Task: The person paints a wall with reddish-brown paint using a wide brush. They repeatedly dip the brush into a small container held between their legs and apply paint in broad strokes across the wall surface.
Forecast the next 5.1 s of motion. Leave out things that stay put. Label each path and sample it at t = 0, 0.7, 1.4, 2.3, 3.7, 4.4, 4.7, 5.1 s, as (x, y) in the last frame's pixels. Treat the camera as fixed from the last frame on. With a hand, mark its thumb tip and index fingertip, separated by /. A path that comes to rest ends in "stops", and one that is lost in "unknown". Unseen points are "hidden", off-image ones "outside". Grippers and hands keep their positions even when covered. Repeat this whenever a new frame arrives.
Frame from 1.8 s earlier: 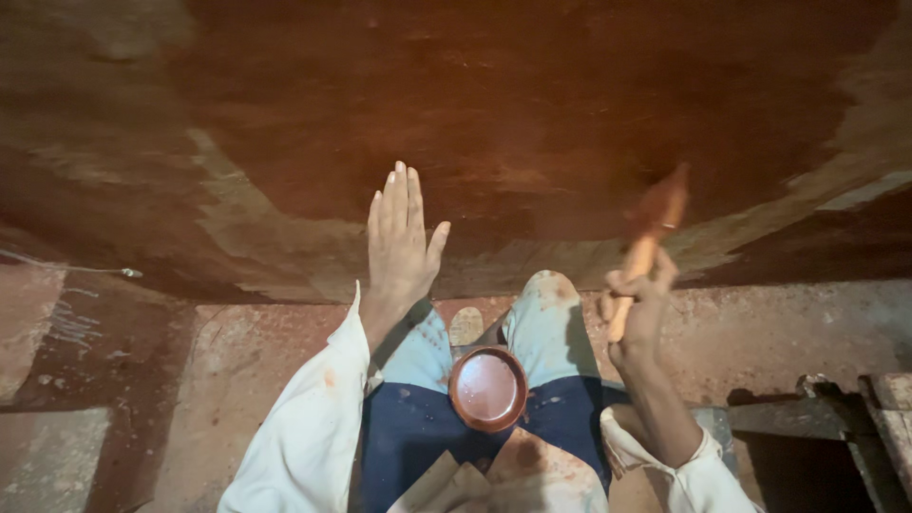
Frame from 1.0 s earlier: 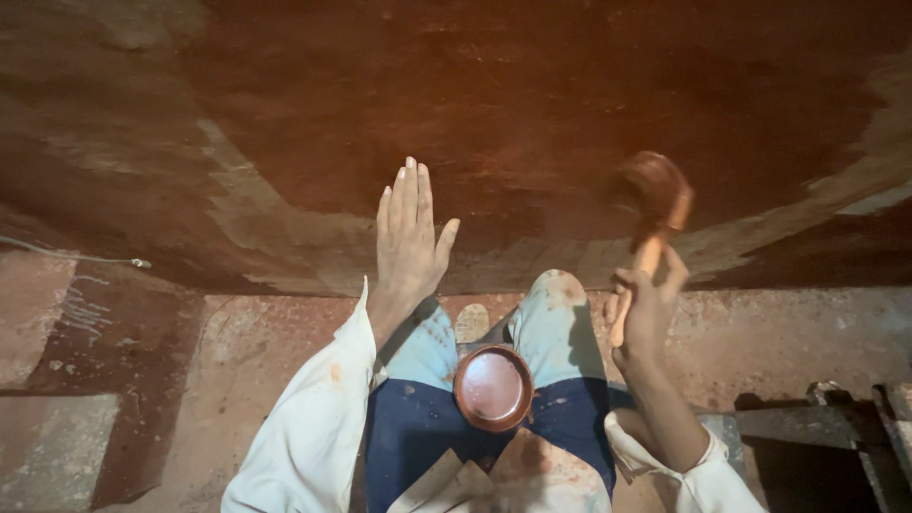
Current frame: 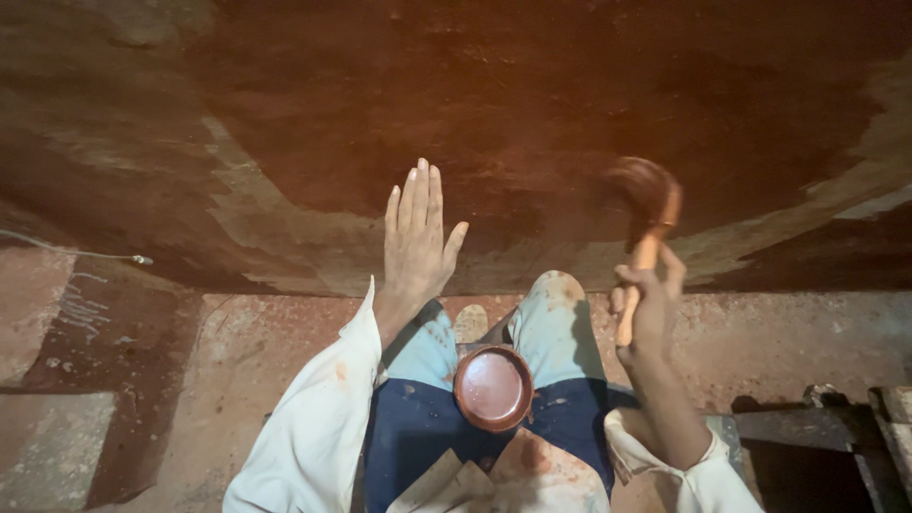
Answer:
wide paintbrush with wooden handle: (651, 238) (543, 257) (636, 245) (658, 251) (660, 247) (591, 249) (659, 247) (570, 254)
right hand: (624, 275)/(656, 242) (548, 316)/(549, 257) (606, 282)/(639, 251) (633, 280)/(666, 255) (630, 279)/(666, 252) (583, 299)/(600, 252) (631, 285)/(665, 255) (565, 307)/(576, 254)

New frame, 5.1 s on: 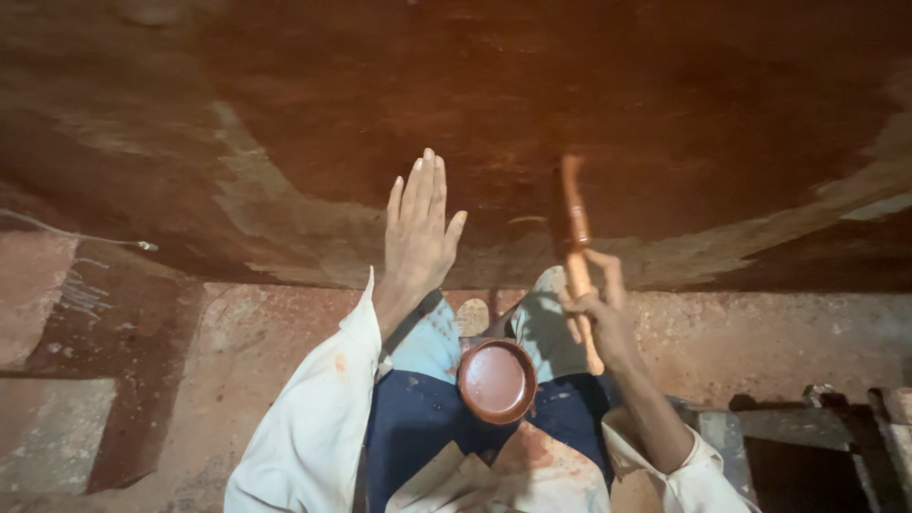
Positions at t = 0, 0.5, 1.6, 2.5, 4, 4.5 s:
wide paintbrush with wooden handle: (577, 251) (670, 243) (687, 248) (670, 246) (651, 247) (608, 245)
right hand: (571, 304)/(584, 251) (641, 279)/(678, 249) (655, 273)/(692, 247) (642, 281)/(678, 251) (623, 285)/(659, 254) (600, 299)/(619, 248)

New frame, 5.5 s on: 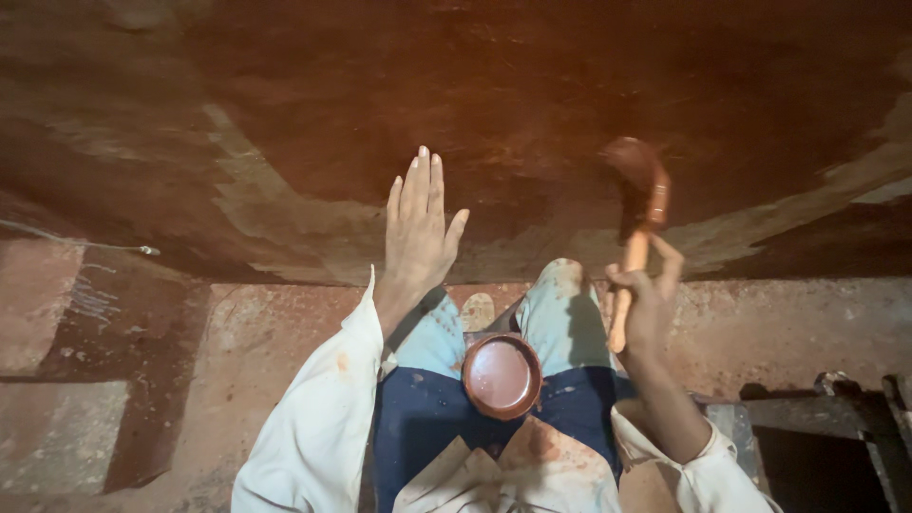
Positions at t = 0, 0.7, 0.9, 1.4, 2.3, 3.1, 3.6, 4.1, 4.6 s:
wide paintbrush with wooden handle: (641, 232) (578, 243) (621, 229) (652, 237) (676, 235) (647, 227) (597, 233) (633, 229) (625, 225)
right hand: (616, 276)/(649, 239) (575, 298)/(586, 241) (607, 280)/(631, 237) (626, 275)/(659, 241) (650, 269)/(685, 238) (625, 271)/(659, 231) (590, 286)/(607, 237) (614, 274)/(645, 232) (601, 269)/(633, 229)

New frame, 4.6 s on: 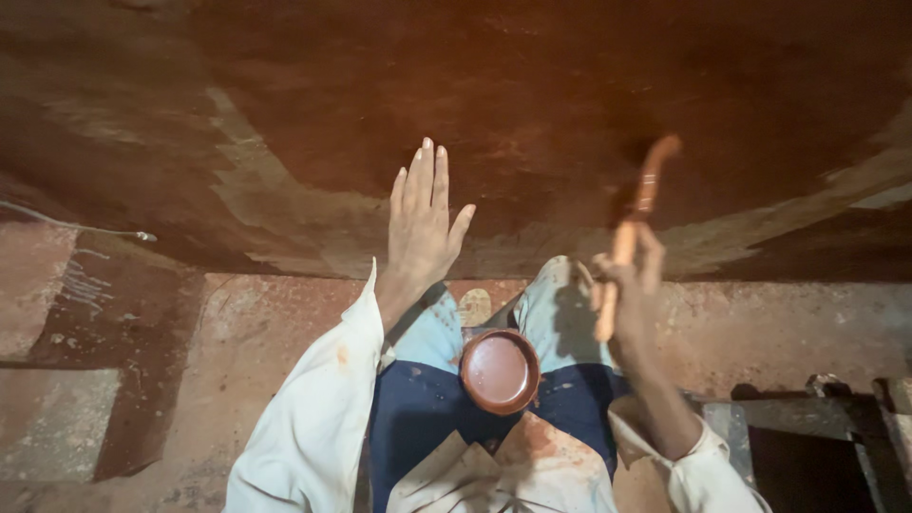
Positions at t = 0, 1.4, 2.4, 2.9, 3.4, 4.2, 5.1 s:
wide paintbrush with wooden handle: (628, 225) (570, 248) (552, 251) (687, 237) (560, 249) (618, 238) (668, 230)
right hand: (604, 268)/(637, 229) (559, 295)/(581, 234) (548, 307)/(563, 245) (657, 265)/(696, 236) (558, 302)/(571, 244) (587, 275)/(628, 240) (636, 269)/(676, 239)

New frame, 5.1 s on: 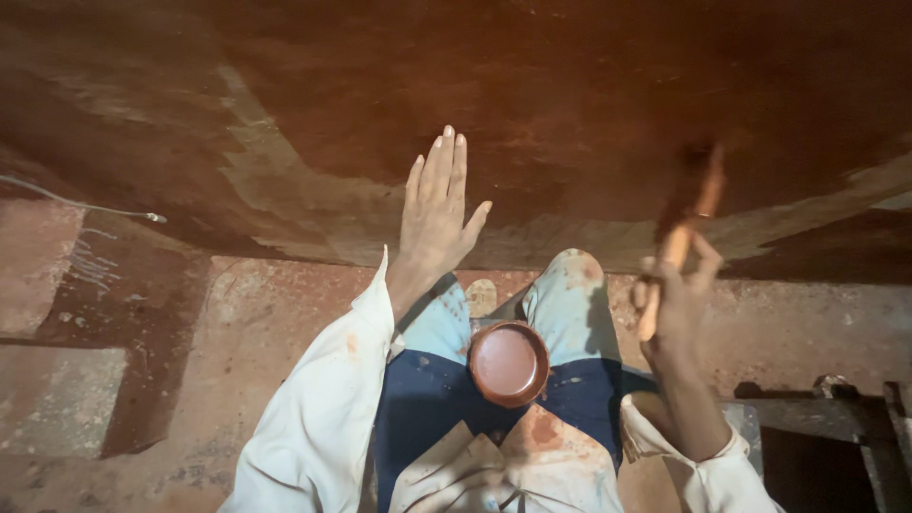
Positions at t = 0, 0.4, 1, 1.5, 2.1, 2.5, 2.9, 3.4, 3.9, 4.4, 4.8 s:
wide paintbrush with wooden handle: (681, 228) (585, 244) (701, 234) (606, 238) (687, 231) (605, 240) (668, 227) (637, 228) (687, 227) (581, 247) (686, 229)
left hand: (489, 203)/(458, 137) (489, 205)/(456, 137) (490, 206)/(459, 139) (491, 208)/(461, 141) (490, 212)/(466, 145) (491, 210)/(465, 143) (491, 209)/(465, 143) (492, 216)/(473, 149) (491, 208)/(469, 141) stops
right hand: (647, 266)/(689, 236) (588, 304)/(594, 240) (667, 268)/(713, 235) (600, 293)/(619, 237) (658, 271)/(696, 237) (599, 295)/(616, 235) (646, 273)/(679, 229) (618, 285)/(648, 231) (651, 268)/(698, 235) (580, 306)/(593, 244) (648, 274)/(696, 230)

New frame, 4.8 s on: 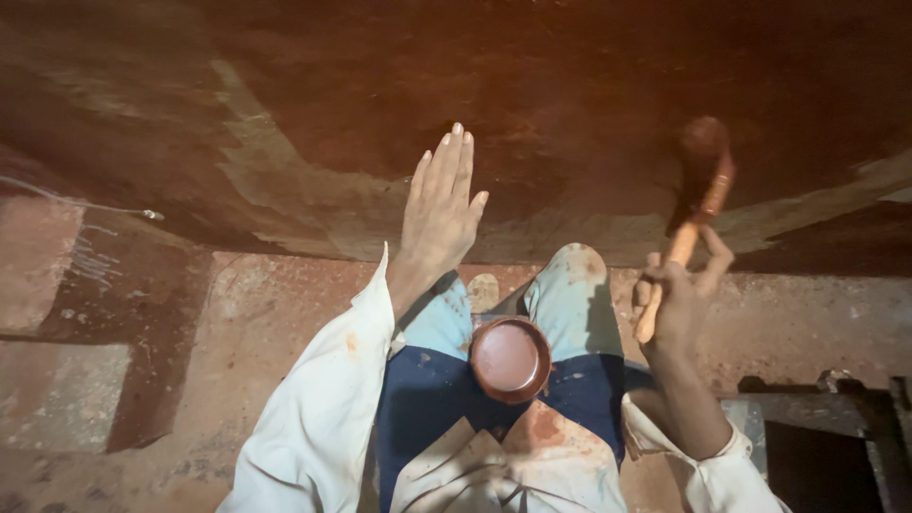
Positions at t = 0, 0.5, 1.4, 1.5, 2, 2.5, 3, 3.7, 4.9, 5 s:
wide paintbrush with wooden handle: (690, 224) (587, 238) (578, 235) (571, 238) (657, 237) (568, 234) (636, 231) (651, 232) (622, 232) (591, 235)
left hand: (485, 196)/(466, 135) (484, 192)/(464, 132) (486, 193)/(466, 133) (486, 193)/(466, 133) (487, 194)/(465, 132) (487, 195)/(463, 133) (488, 202)/(464, 138) (490, 205)/(466, 144) (504, 220)/(496, 159) (504, 220)/(496, 159)
right hand: (651, 270)/(700, 225) (584, 299)/(600, 234) (575, 293)/(589, 228) (569, 295)/(579, 229) (624, 269)/(663, 243) (564, 269)/(576, 227) (597, 262)/(644, 234) (619, 270)/(662, 235) (599, 276)/(625, 236) (581, 287)/(601, 239)

